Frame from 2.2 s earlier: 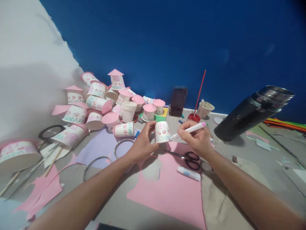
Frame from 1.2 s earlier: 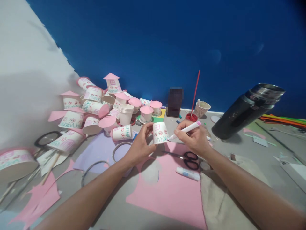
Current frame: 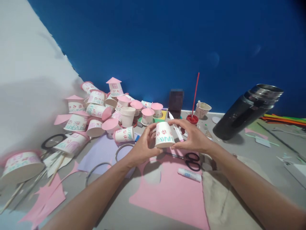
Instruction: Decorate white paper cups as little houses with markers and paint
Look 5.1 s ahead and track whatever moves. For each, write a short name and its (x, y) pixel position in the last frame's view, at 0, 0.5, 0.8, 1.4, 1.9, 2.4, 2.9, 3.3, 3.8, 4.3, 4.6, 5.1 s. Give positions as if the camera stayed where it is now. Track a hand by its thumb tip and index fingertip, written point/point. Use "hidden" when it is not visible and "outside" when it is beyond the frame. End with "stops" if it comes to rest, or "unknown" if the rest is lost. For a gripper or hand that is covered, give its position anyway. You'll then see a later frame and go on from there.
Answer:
white marker with pink end: (176, 128) (186, 130) (184, 133) (184, 133) (187, 130) (188, 129) (191, 125) stops
right hand: (170, 148)/(167, 124) (176, 134)/(171, 129) (175, 133)/(174, 137) (174, 133)/(175, 139) (180, 129)/(179, 136) (180, 129)/(179, 136) (183, 123)/(182, 130) (182, 125)/(182, 134) (182, 125)/(182, 133) (183, 125)/(183, 134) stops

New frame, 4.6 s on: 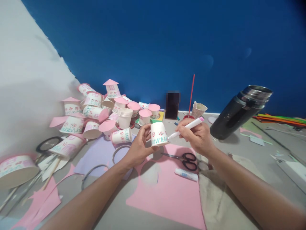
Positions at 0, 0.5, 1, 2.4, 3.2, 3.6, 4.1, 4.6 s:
white marker with pink end: (186, 128) (186, 128) (190, 121) (183, 133) (185, 130) (181, 133) (182, 131) (184, 130)
right hand: (177, 127)/(178, 135) (178, 126)/(179, 135) (182, 120)/(177, 123) (173, 136)/(172, 138) (174, 132)/(174, 138) (172, 134)/(173, 141) (173, 132)/(173, 139) (174, 129)/(177, 138)

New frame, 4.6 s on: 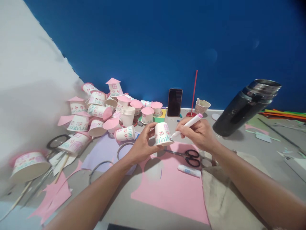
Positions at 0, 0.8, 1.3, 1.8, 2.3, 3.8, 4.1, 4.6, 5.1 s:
white marker with pink end: (186, 126) (189, 124) (188, 125) (187, 125) (191, 122) (173, 120) (168, 126) (186, 118) (179, 134)
right hand: (176, 126)/(180, 135) (180, 124)/(180, 132) (179, 126)/(179, 133) (180, 126)/(179, 133) (182, 120)/(183, 129) (168, 141)/(167, 118) (167, 148)/(162, 124) (181, 120)/(178, 119) (170, 136)/(170, 139)

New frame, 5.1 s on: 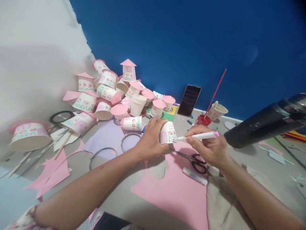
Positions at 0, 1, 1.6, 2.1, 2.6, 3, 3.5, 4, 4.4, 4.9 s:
decorated white paper cup: (168, 133) (168, 136) (170, 135) (171, 135) (171, 134) (172, 133) (173, 131) stops
white marker with pink end: (198, 136) (196, 137) (200, 134) (196, 137) (199, 135) (204, 131) (210, 128) (208, 133) (205, 135) (208, 134)
right hand: (187, 136)/(186, 140) (186, 138)/(186, 142) (190, 134)/(190, 139) (187, 136)/(187, 141) (190, 134)/(190, 138) (194, 132)/(194, 136) (198, 128)/(199, 133) (197, 133)/(198, 137) (196, 134)/(195, 139) (198, 133)/(199, 138)

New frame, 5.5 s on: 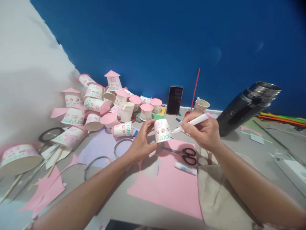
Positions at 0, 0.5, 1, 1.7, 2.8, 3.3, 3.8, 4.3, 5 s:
decorated white paper cup: (163, 130) (163, 129) (163, 130) (163, 130) (164, 132) (159, 131) (158, 129) (159, 130) (167, 138)
white marker with pink end: (191, 124) (193, 122) (191, 124) (197, 118) (201, 114) (190, 111) (188, 130) (195, 127) (179, 127)
left hand: (160, 143)/(158, 122) (161, 142)/(158, 120) (161, 143)/(159, 121) (161, 143)/(160, 120) (161, 144)/(160, 123) (158, 138)/(157, 122) (159, 136)/(155, 119) (159, 136)/(155, 121) (161, 144)/(168, 132)
right hand: (181, 124)/(182, 129) (184, 122)/(185, 127) (182, 124)/(184, 130) (187, 118)/(186, 121) (190, 114)/(186, 112) (183, 109)/(183, 107) (186, 129)/(185, 125) (194, 127)/(193, 124) (179, 129)/(176, 127)

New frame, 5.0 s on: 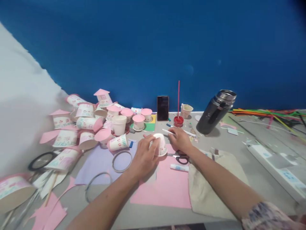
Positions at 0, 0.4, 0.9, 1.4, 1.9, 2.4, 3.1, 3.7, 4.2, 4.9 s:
decorated white paper cup: (160, 144) (157, 141) (159, 143) (159, 143) (159, 143) (159, 143) (159, 143) (158, 137) (158, 137) (154, 139)
pink marker cap: hidden hidden hidden (149, 131) (157, 133) (161, 133) (169, 128) (163, 135) stops
left hand: (156, 151)/(160, 139) (158, 148)/(158, 136) (147, 138)/(151, 131) (147, 133)/(149, 134) (157, 132)/(158, 134) (162, 133)/(162, 134) (157, 135)/(159, 131) (152, 144)/(156, 126) (156, 153)/(152, 125) (149, 148)/(151, 132)
right hand: (170, 134)/(168, 133) (170, 135)/(168, 131) (171, 134)/(169, 131) (170, 134)/(167, 132) (167, 136)/(164, 135) (167, 135)/(166, 135) (169, 131)/(169, 131) (169, 141)/(165, 127) (163, 149)/(160, 129) (164, 144)/(163, 131)

